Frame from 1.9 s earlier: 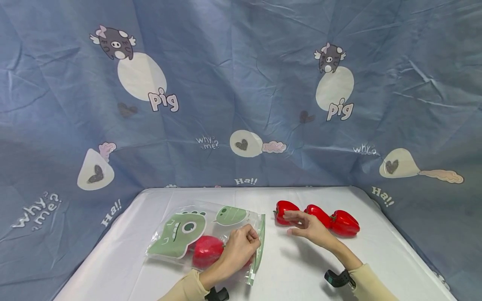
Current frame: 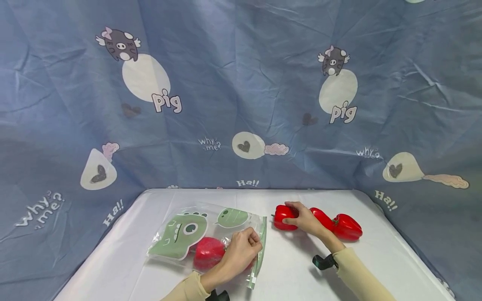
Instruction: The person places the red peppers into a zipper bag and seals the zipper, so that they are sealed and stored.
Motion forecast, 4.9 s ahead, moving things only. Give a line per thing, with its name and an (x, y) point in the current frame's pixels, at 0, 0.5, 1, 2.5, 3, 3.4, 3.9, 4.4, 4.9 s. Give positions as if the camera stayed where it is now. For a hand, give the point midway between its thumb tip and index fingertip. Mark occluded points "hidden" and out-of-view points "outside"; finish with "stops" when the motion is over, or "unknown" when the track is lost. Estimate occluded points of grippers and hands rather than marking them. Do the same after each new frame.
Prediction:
red bell pepper: (286, 217) (284, 220) (282, 220) (280, 229) (277, 235) (273, 239) (266, 238) (262, 238) (260, 235)
right hand: (280, 211) (280, 217) (280, 218) (279, 227) (275, 233) (270, 236) (262, 235) stops

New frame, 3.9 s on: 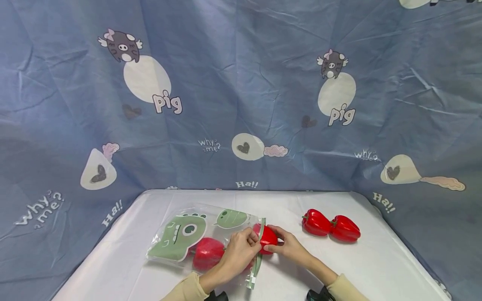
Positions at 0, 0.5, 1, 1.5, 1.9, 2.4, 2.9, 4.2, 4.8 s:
red bell pepper: (265, 239) (262, 238) (259, 236) (252, 234) (246, 232) stops
right hand: (261, 236) (261, 237) (260, 235) (254, 234) (251, 235) (251, 235) (259, 234) (295, 227) (310, 217)

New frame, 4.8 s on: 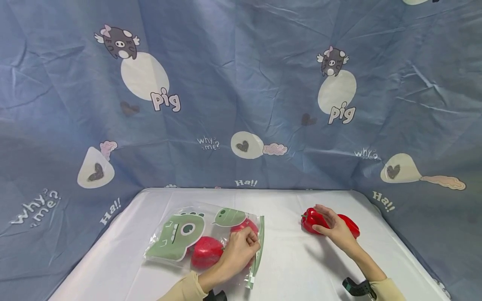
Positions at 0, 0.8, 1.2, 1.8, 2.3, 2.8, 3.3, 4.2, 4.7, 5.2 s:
red bell pepper: (316, 221) (315, 221) (311, 224) (309, 224) (308, 223) (307, 223) (304, 221) (296, 225) (286, 232) (279, 236)
right hand: (309, 216) (312, 217) (308, 218) (306, 220) (308, 223) (306, 225) (304, 222) (296, 225) (285, 232) (278, 235)

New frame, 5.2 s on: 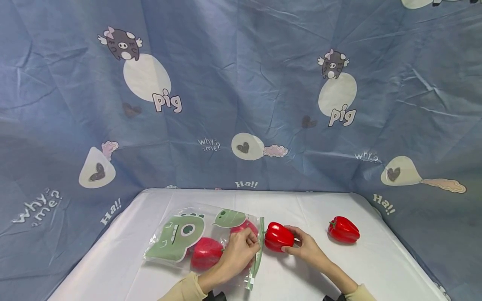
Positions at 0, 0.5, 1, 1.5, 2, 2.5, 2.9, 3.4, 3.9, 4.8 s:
red bell pepper: (279, 237) (275, 239) (272, 240) (268, 240) (266, 241) (259, 238) (255, 237) (251, 235) (247, 234) (245, 233)
right hand: (278, 237) (274, 239) (271, 240) (267, 240) (264, 239) (259, 237) (258, 237) (256, 237) stops

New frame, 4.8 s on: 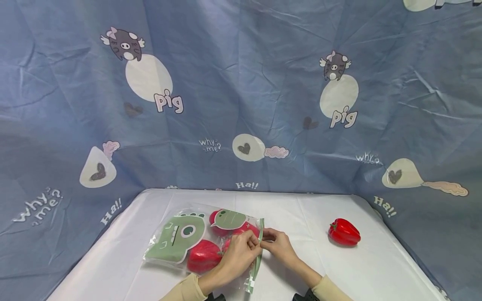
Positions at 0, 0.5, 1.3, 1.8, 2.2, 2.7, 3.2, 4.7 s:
right hand: (254, 237) (263, 237) (280, 235) (298, 230) (312, 226) (329, 223) (342, 223) (344, 232)

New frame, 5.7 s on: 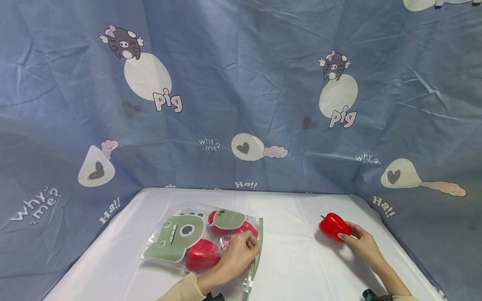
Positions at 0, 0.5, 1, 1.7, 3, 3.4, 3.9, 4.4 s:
red bell pepper: (334, 227) (325, 227) (314, 229) (295, 237) (277, 244) (274, 242) (270, 242) (264, 242)
right hand: (337, 228) (327, 226) (315, 229) (296, 235) (277, 242) (274, 240) (270, 240) (263, 240)

